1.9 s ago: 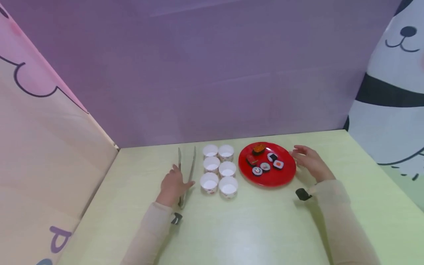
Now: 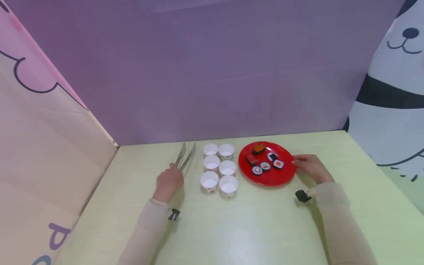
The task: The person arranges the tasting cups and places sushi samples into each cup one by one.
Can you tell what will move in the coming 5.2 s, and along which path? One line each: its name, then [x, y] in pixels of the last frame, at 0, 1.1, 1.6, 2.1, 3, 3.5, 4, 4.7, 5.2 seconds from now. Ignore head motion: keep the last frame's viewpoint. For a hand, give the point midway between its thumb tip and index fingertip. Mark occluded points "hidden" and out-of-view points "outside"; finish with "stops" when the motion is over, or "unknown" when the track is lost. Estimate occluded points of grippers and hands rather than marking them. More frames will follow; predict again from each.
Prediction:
metal tongs: [182, 161] [212, 159] [227, 165] [236, 165] [238, 165] [239, 165] [238, 165] [236, 165] [233, 164]
left hand: [177, 169] [204, 170] [219, 175] [227, 172] stops

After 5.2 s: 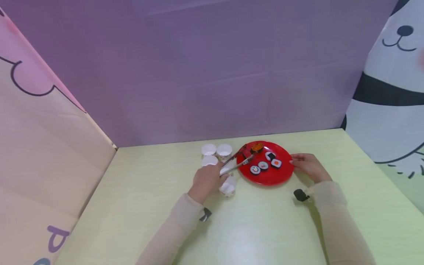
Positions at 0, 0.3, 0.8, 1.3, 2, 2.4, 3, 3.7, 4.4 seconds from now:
metal tongs: [231, 164] [229, 162] [224, 159] [217, 159] [209, 158] stops
red-topped nigiri sushi: [246, 154] [244, 151] [240, 148] [232, 146] [222, 146] [222, 148] [223, 149] [223, 149] [224, 153]
left hand: [227, 171] [225, 169] [220, 166] [213, 164] [205, 164] [204, 166] stops

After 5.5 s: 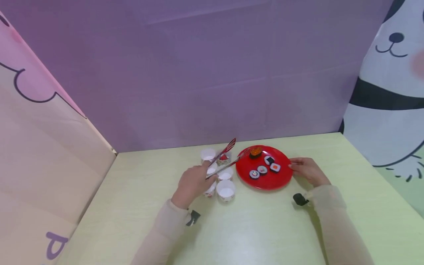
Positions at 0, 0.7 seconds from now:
metal tongs: [221, 164] [231, 174]
left hand: [215, 171] [223, 183]

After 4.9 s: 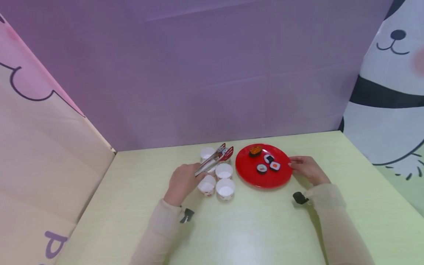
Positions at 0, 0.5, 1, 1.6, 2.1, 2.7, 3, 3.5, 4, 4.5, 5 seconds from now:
metal tongs: [208, 163] [201, 160] [195, 160] [195, 161] [195, 161] [194, 160] [197, 160] [211, 163] [223, 168] [232, 171] [238, 175]
round maki roll with patterned center: [224, 152] [215, 149] [208, 149] [206, 151] stops
left hand: [204, 174] [197, 172] [193, 170] [191, 172] [191, 172] [191, 171] [194, 169] [206, 173] [217, 177] [225, 183] [231, 186]

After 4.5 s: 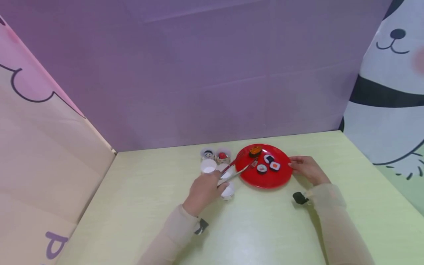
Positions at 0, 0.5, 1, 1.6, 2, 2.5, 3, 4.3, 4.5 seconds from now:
metal tongs: [231, 172] [238, 175] [242, 175] [244, 176] [245, 177] [245, 177] [245, 177] [228, 173] [224, 173]
round maki roll with pale center: [261, 169] [261, 169] [261, 169] [261, 169] [261, 169] [261, 168] [260, 168] [246, 162] [242, 161]
left hand: [225, 184] [231, 186] [235, 187] [239, 186] [240, 186] [239, 186] [239, 186] [221, 183] [219, 181]

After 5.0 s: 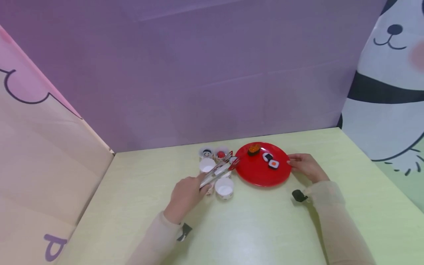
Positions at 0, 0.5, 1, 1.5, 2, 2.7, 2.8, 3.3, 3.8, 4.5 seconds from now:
metal tongs: [215, 173] [208, 175] [205, 177] [204, 179] [204, 180] [205, 178] [205, 178] [205, 177] [207, 175] [218, 168]
round maki roll with pale center: [233, 160] [226, 161] [223, 162] [223, 163] [222, 166] stops
left hand: [210, 180] [203, 184] [199, 185] [198, 187] [198, 188] [198, 187] [199, 187] [200, 187] [200, 186] [213, 178]

